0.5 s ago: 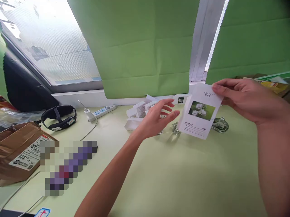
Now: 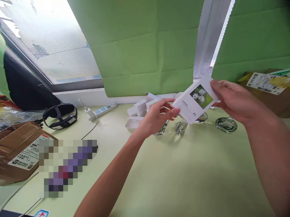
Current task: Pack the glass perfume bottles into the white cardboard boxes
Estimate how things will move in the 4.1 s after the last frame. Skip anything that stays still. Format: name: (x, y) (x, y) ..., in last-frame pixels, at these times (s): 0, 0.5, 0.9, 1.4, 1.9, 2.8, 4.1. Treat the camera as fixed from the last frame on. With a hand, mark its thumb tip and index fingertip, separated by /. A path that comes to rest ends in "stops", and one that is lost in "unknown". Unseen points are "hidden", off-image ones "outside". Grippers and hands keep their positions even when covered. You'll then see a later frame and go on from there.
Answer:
white perfume box with flower picture: (195, 101) (195, 97) (188, 118) (169, 163) (168, 167) stops
clear glass perfume bottle: (181, 127) (181, 127) (181, 127) (181, 127) (181, 127) (183, 128) (186, 134)
left hand: (180, 109)/(179, 102) (179, 106)/(183, 96) (178, 127)/(181, 98) (168, 146)/(173, 139) (183, 134)/(180, 119) (181, 134)/(181, 124) (180, 134)/(182, 118)
right hand: (210, 81)/(207, 89) (209, 79)/(209, 86) (192, 99)/(193, 101) (190, 121)/(184, 116) (191, 113)/(185, 111) (194, 120)/(186, 119) (198, 121)/(189, 120)

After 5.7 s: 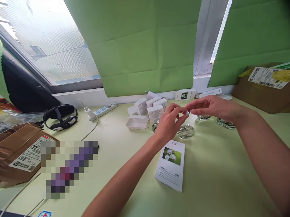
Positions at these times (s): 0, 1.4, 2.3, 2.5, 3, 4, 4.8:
small spray nozzle: (187, 113) hidden (186, 123) stops
left hand: (187, 115)/(188, 112) (186, 121)/(184, 119) (185, 132)/(182, 128) (185, 131)/(182, 129) (186, 127)/(184, 126) (188, 120)/(188, 127) (179, 125)/(195, 124)

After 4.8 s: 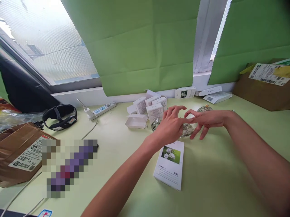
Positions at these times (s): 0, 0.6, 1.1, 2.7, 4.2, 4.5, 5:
white perfume box with flower picture: (170, 163) (170, 163) (173, 156) (172, 160) (172, 160) (173, 159) (180, 143)
white cardboard insert: (137, 122) (137, 122) (137, 122) (137, 112) (188, 102) (188, 102) (197, 98)
left hand: (179, 124)/(194, 123) (191, 155)/(180, 144) (183, 164)/(196, 141) (136, 99)/(133, 104) (170, 145)/(168, 139) (170, 151)/(164, 146) (178, 135)/(186, 134)
right hand: (188, 125)/(181, 115) (194, 128)/(184, 118) (206, 105)/(200, 100) (175, 123)/(167, 103) (194, 104)/(186, 91) (195, 104)/(191, 98) (203, 100)/(196, 88)

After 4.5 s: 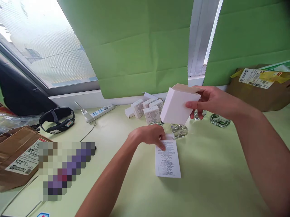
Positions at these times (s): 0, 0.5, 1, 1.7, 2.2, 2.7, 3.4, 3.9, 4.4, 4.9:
white perfume box with flower picture: (167, 158) (173, 143) (173, 140) (167, 139) (165, 140) (163, 141) (166, 139) (165, 137) stops
white cardboard insert: (179, 105) (187, 101) (182, 109) (170, 116) (160, 115) (167, 117) (168, 119) (166, 121) (166, 122) (166, 127)
left hand: (166, 152)/(160, 147) (172, 135)/(180, 134) (173, 131)/(181, 129) (158, 134)/(163, 131) unknown
right hand: (186, 107)/(183, 101) (192, 103)/(187, 92) (187, 112)/(182, 103) (177, 121)/(168, 110) (168, 117)/(158, 108) (175, 123)/(168, 114) (175, 127)/(169, 115) (172, 127)/(171, 120) (169, 123)/(167, 121) (167, 129)/(165, 128)

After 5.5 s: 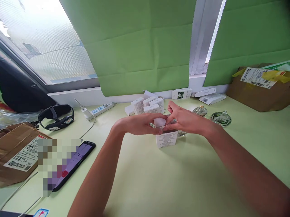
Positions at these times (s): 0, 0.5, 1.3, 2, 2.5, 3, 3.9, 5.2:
white perfume box with flower picture: (166, 137) (166, 138) (166, 135) (166, 149) (166, 148) (166, 146) (165, 146) (164, 136)
silver bottle cap: hidden hidden (177, 120) (178, 120) (181, 113) (180, 121) stops
left hand: (164, 132)/(170, 124) (164, 127)/(166, 124) (161, 129)/(172, 126) (158, 139)/(170, 133) (158, 138)/(169, 132) (157, 137)/(169, 131) (158, 137)/(169, 131) (161, 132)/(169, 126)
right hand: (163, 130)/(168, 131) (164, 124)/(170, 126) (185, 100)/(182, 100) (179, 122)/(172, 121) (181, 110)/(176, 111) (183, 122)/(178, 120) (177, 122)/(174, 125) (181, 133)/(175, 126)

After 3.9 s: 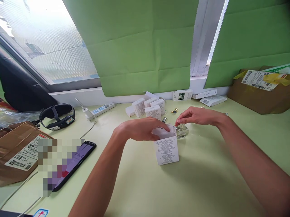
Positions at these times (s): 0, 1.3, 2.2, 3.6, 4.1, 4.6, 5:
white perfume box with flower picture: (166, 147) (165, 138) (166, 142) (166, 142) (165, 143) (164, 143) (164, 139)
clear glass perfume bottle: (182, 131) (181, 130) (168, 125) (161, 129) (161, 130) (162, 131) (163, 132)
silver bottle cap: (182, 125) (182, 125) (181, 114) (170, 122) (167, 127) (165, 129) (164, 131)
left hand: (159, 138)/(170, 132) (162, 133)/(171, 127) (162, 137)/(163, 134) (162, 141)/(164, 132) (163, 139)/(163, 132) (162, 138)/(171, 124) (161, 134)/(167, 120)
right hand: (179, 124)/(175, 126) (182, 135)/(175, 128) (177, 128)/(173, 119) (168, 130)/(163, 126) (170, 134)/(166, 134) unknown

